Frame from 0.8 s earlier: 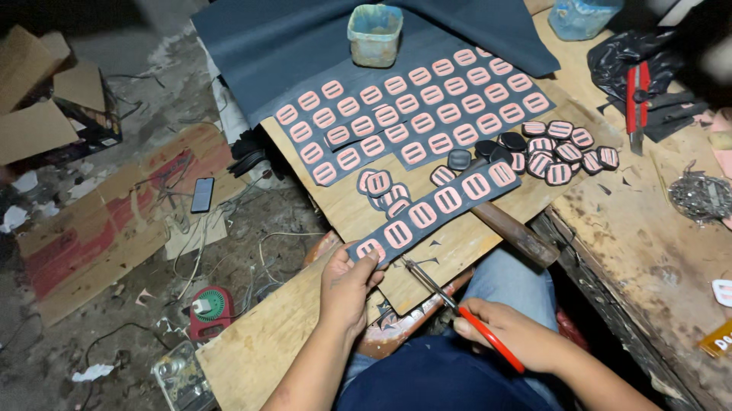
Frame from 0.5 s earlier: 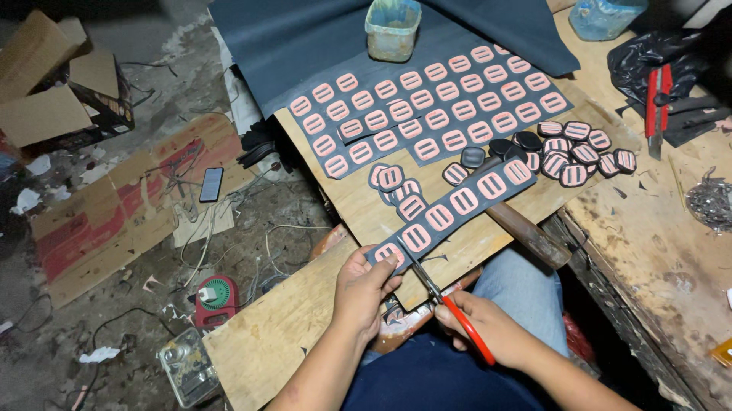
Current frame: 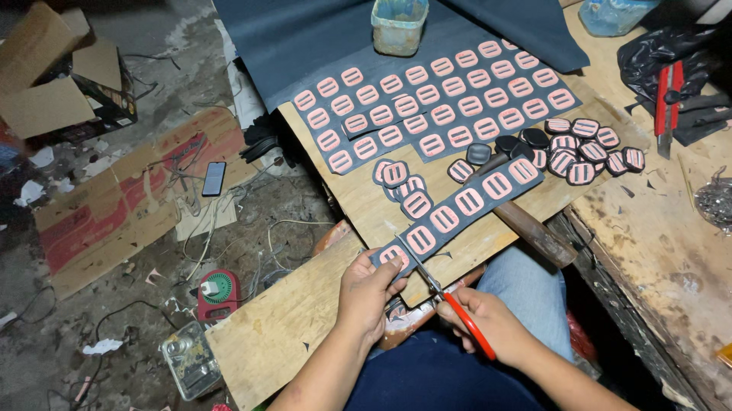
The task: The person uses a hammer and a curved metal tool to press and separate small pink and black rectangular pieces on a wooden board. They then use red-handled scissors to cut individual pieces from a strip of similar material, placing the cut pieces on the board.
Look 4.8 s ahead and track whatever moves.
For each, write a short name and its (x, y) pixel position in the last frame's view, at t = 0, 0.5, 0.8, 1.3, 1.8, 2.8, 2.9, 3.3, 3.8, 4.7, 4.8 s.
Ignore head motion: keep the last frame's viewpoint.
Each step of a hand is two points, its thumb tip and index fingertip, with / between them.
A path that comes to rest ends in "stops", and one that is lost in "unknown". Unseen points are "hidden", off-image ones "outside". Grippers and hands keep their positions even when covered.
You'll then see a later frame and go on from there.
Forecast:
red-handled scissors: (446, 297) (450, 307) (455, 331) (453, 295) (454, 293) (460, 300) (460, 302) (468, 307) (476, 313) (458, 299) (461, 300)
single pink buckle piece with dark backing: (392, 259) (383, 259) (399, 251) (405, 255) (407, 259) (417, 270) (416, 270) (408, 275) (408, 284) (412, 273) (411, 273)
left hand: (397, 258)/(395, 252) (390, 257)/(386, 251) (405, 251)/(403, 248) (409, 257)/(415, 246) (410, 261)/(416, 249) (421, 272)/(430, 262) (420, 272)/(430, 262) (412, 278)/(425, 271) (410, 284)/(421, 280) (420, 266)/(428, 263) (419, 266)/(428, 263)
right hand: (440, 306)/(446, 320) (442, 323)/(463, 329) (451, 349)/(480, 335) (445, 308)/(436, 298) (449, 305)/(436, 301) (454, 316)/(445, 307) (453, 314)/(443, 308) (468, 324)/(462, 324) (479, 334)/(487, 335) (453, 314)/(444, 307) (456, 314)/(447, 310)

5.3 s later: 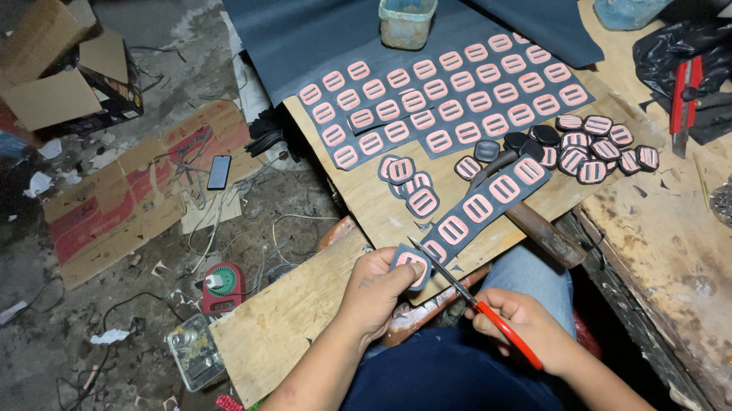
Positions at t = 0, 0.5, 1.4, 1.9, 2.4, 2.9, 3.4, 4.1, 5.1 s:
red-handled scissors: (476, 304) (473, 308) (480, 310) (485, 310) (494, 301) (475, 316) (492, 303) (495, 315) (466, 301)
dark strip with pink buckles: (478, 208) (478, 208) (478, 208) (478, 208) (478, 208) (478, 208) (478, 208) (468, 214) (465, 228)
single pink buckle piece with dark backing: (411, 268) (419, 271) (427, 275) (425, 277) (419, 203) (411, 206) stops
left hand: (420, 267)/(429, 266) (428, 273)/(431, 261) (433, 279)/(443, 270) (435, 280)/(443, 272) (422, 211)/(406, 188) (426, 265)/(434, 260) (396, 253)/(376, 233) (423, 252)/(421, 240) (417, 262)/(417, 252)
right hand: (474, 320)/(471, 321) (469, 324)/(460, 319) (474, 327)/(467, 321) (483, 330)/(481, 328) (492, 316)/(485, 319) (495, 325)/(473, 344) (505, 311)/(474, 319) (493, 327)/(500, 345) (462, 313)/(468, 326)

